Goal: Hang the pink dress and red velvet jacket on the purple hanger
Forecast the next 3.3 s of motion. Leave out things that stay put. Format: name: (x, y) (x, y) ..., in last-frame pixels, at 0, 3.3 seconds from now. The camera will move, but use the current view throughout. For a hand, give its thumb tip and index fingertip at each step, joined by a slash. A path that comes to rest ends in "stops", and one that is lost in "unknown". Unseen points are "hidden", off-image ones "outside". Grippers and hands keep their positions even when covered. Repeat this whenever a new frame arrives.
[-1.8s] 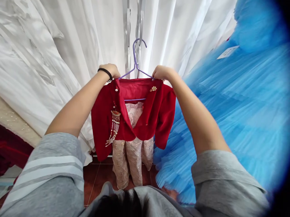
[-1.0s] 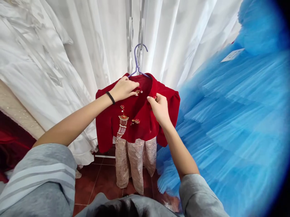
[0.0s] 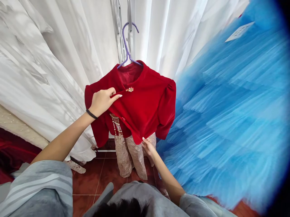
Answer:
left hand: (120, 95)/(114, 98) (88, 106)/(84, 99)
right hand: (143, 136)/(144, 138) (165, 106)/(165, 103)

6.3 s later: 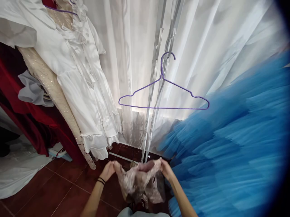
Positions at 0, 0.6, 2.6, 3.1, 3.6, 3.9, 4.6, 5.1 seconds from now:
red velvet jacket: hidden hidden hidden hidden (134, 182) (130, 160) (106, 160) (110, 159)
pink brocade dress: (140, 182) (143, 146) (152, 140) stops
left hand: (118, 163)/(117, 164) (118, 105)/(116, 100) unknown

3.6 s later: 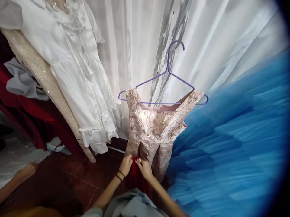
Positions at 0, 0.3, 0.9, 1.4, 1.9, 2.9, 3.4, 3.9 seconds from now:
red velvet jacket: (135, 176) (131, 156) (107, 156) (113, 157) (142, 152) (106, 163) (101, 112) (136, 100)
left hand: (131, 158)/(133, 160) (111, 132)/(114, 133) (75, 119)/(76, 118) (68, 144)/(68, 153) (128, 144)/(126, 144) (100, 133)/(101, 132) (93, 89)/(97, 88) (142, 84)/(141, 83)
right hand: (135, 156)/(138, 163) (140, 145)/(137, 140) (120, 139)/(122, 141) (118, 106)/(127, 117) (157, 96)/(152, 102) (111, 148)/(106, 136) (113, 74)/(110, 73) (140, 69)/(146, 69)

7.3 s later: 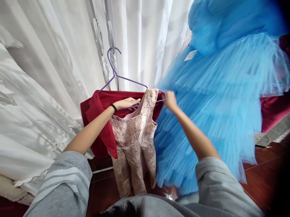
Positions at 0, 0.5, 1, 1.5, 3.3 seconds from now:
red velvet jacket: (103, 118) (128, 92) (126, 114) (124, 114) (124, 111)
left hand: (141, 103)/(139, 106) (138, 101)/(133, 106) (132, 96)/(127, 102) (127, 88)/(121, 92) unknown
right hand: (161, 94)/(158, 96) (178, 55)/(173, 60) (148, 101)/(147, 101) (157, 107)/(158, 106) (132, 112)/(127, 111)

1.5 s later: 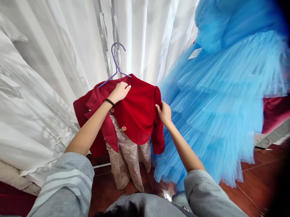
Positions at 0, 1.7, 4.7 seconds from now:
right hand: (159, 106)/(160, 105) (135, 109)/(130, 109) (145, 137)/(144, 130)

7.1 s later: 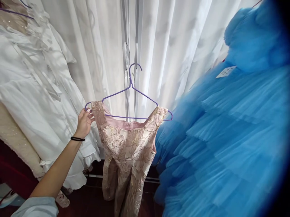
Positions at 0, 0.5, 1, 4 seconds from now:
pink brocade dress: (128, 154) (128, 154) (129, 152) (119, 167)
left hand: (91, 110)/(90, 110) (89, 109)/(87, 110) (99, 107)/(101, 108) (87, 120)/(80, 112)

